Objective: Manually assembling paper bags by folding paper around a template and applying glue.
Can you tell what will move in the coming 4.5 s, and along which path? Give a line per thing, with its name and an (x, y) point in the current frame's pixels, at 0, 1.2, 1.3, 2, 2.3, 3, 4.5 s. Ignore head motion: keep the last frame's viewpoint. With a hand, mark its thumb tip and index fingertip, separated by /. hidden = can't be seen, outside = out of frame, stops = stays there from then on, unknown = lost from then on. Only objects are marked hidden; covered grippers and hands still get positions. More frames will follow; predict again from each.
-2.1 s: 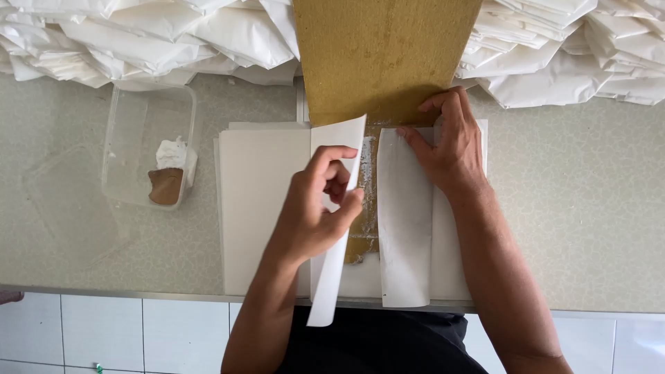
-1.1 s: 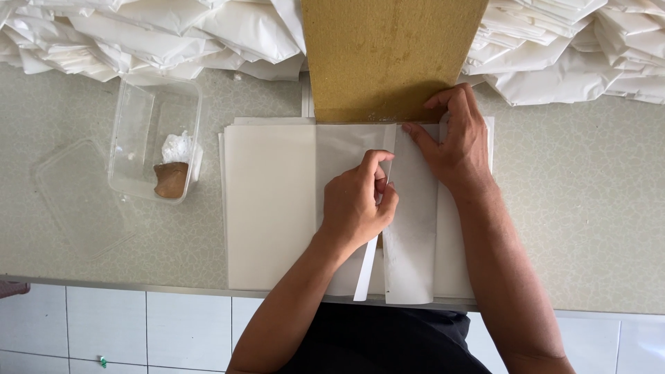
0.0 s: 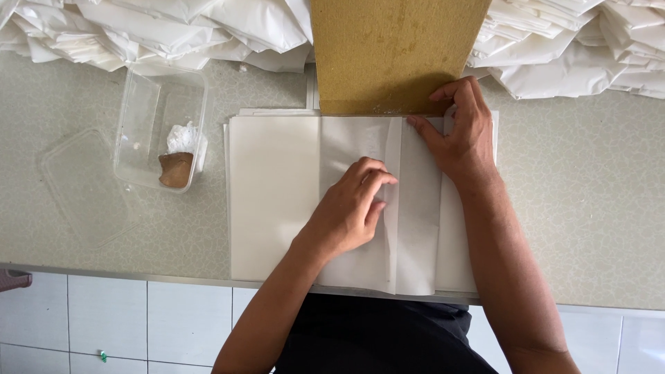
white paper sheet folded into a bag: (389, 206) (381, 201) (381, 201) (381, 201) (381, 201) (381, 201) (403, 217)
gold cardboard template: (395, 57) (395, 57) (395, 57) (395, 57) (395, 57) (395, 57) (382, 61)
left hand: (379, 202)/(391, 184) (408, 260)/(399, 214) (405, 263)/(398, 219) (388, 262)/(397, 232) (385, 310)/(395, 289) (396, 154)/(382, 155) (274, 108)/(315, 125)
right hand: (410, 117)/(438, 101) (428, 109)/(440, 104) (427, 110)/(439, 105) (430, 108)/(443, 105) (430, 110)/(442, 107) (424, 108)/(457, 97) (456, 82)/(455, 90)

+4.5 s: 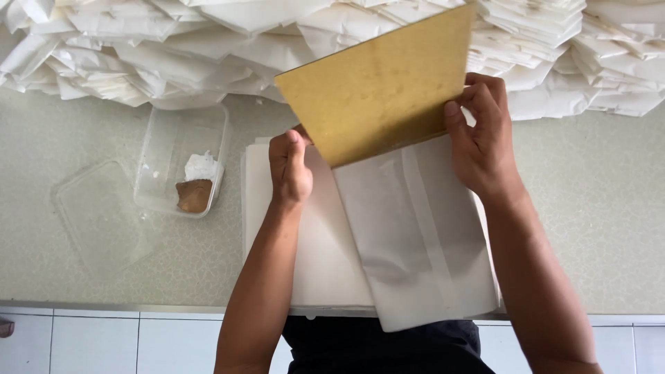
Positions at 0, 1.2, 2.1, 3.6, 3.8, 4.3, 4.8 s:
white paper sheet folded into a bag: (414, 231) (405, 117) (385, 131) (388, 147) (386, 144) (385, 146) (395, 172)
gold cardboard template: (382, 91) (391, 297) (388, 285) (394, 296) (391, 293) (392, 294) (404, 312)
left hand: (291, 131)/(328, 146) (318, 147)/(333, 152) (324, 138)/(317, 167) (328, 132)/(317, 160) (327, 130)/(325, 144) (327, 131)/(324, 143) (345, 146)/(324, 170)
right hand: (456, 101)/(456, 109) (322, 289)/(341, 255) (452, 127)/(469, 100) (447, 124)/(459, 117) (437, 121)/(448, 105) (430, 124)/(435, 108) (456, 116)/(456, 149)

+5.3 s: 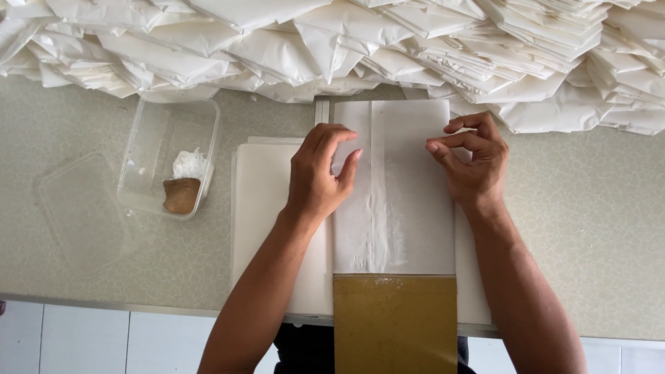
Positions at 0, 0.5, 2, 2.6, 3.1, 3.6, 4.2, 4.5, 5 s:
brown glue spreader: (181, 195) (181, 195) (181, 195) (181, 195) (175, 193) (207, 182) (196, 206) (187, 191) (171, 208)
clear plastic glue tub: (169, 156) (169, 156) (169, 156) (169, 156) (169, 156) (181, 147) (156, 188) (161, 191) (173, 196)
left hand: (356, 149)/(353, 137) (385, 148)/(362, 124) (383, 155)/(377, 120) (370, 136)/(369, 124) (370, 151)/(364, 130) (373, 150)/(367, 131) (372, 151)/(368, 134) (370, 149)/(366, 132) (366, 143)/(357, 131)
right hand: (430, 139)/(433, 140) (439, 137)/(435, 140) (423, 138)/(424, 134) (219, 209)/(234, 199) (186, 211)/(173, 209) (221, 194)/(223, 198) (194, 210)/(204, 220) (180, 202)/(183, 213) (188, 202)/(180, 199)

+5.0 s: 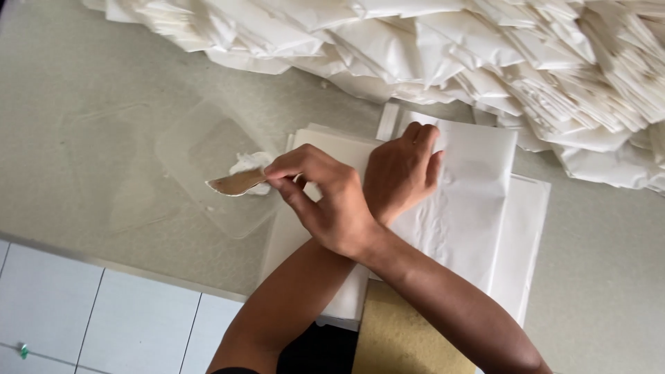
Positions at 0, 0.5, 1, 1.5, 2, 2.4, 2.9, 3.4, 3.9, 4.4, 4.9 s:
white paper sheet folded into a bag: (449, 206) (449, 206) (449, 206) (449, 206) (449, 206) (469, 217) (480, 215) stops
brown glue spreader: (238, 182) (437, 181) (500, 171) (498, 170) (499, 170) (501, 168) (489, 170) (487, 134) (461, 138) (493, 129) (457, 127)
left hand: (436, 156)/(432, 143) (445, 164)/(443, 135) (445, 165)/(447, 127) (453, 173)/(471, 150) (457, 173)/(459, 137) (469, 192)/(478, 159) (475, 212)/(473, 173) (469, 203)/(465, 175) (461, 197)/(456, 173) stops
right hand: (271, 181)/(268, 176) (467, 191)/(464, 183) (523, 183)/(526, 174) (523, 182)/(530, 173) (525, 182)/(532, 173) (519, 181)/(530, 169) (507, 179)/(511, 173) (504, 153)/(494, 142) (477, 152)/(461, 154) (498, 143)/(482, 144) (472, 140)/(452, 142)

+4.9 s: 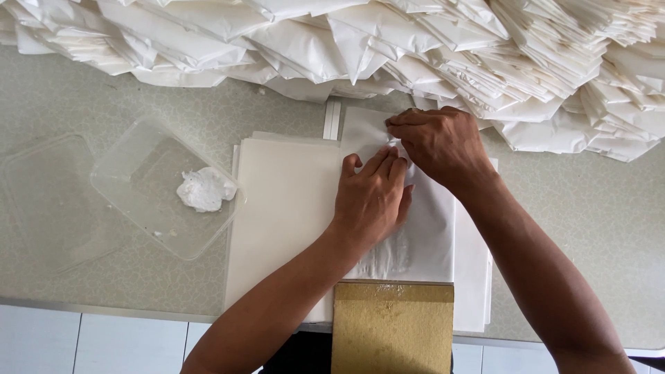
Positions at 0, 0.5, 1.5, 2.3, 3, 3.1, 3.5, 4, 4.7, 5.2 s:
brown glue spreader: (400, 116) (443, 88) (283, 158) (202, 219) stops
left hand: (411, 185)/(403, 162) (414, 189)/(404, 161) (390, 161)/(383, 136) (391, 160)/(388, 121) (394, 153)/(382, 118) (397, 153)/(387, 117) (400, 148)/(389, 109) (392, 168)/(383, 150) (376, 160)/(353, 118) (377, 158)/(356, 122)
right hand: (412, 127)/(394, 132) (459, 115)/(440, 92) (338, 143)/(340, 123) (364, 159)/(364, 160) (429, 130)/(427, 129) (426, 132)/(428, 133) (429, 135)/(434, 133) (428, 139)/(436, 152) (422, 141)/(429, 124) (418, 136)/(430, 121)

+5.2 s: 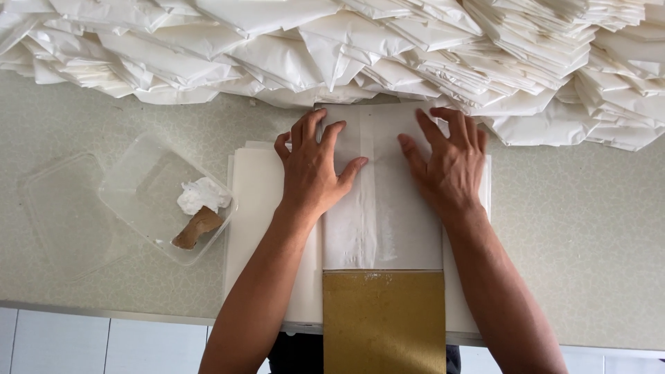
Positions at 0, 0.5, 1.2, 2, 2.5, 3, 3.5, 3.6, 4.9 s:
white paper sheet folded into a bag: (382, 187) (382, 187) (384, 161) (387, 171) (410, 164) (397, 176) (383, 172) (380, 173) (373, 170)
left hand: (364, 161)/(341, 128) (364, 161)/(343, 132) (368, 159)/(345, 113) (380, 130)/(380, 101) (374, 91)/(361, 87) (362, 154)/(342, 124) (356, 163)/(341, 138) (356, 163)/(341, 139) (351, 153)/(343, 141)
right hand: (400, 138)/(414, 123) (411, 137)/(420, 128) (397, 147)/(417, 136) (397, 155)/(418, 145) (397, 155)/(421, 139) (397, 152)/(424, 131) (390, 152)/(416, 137) (391, 153)/(414, 140) (407, 149)/(424, 126)

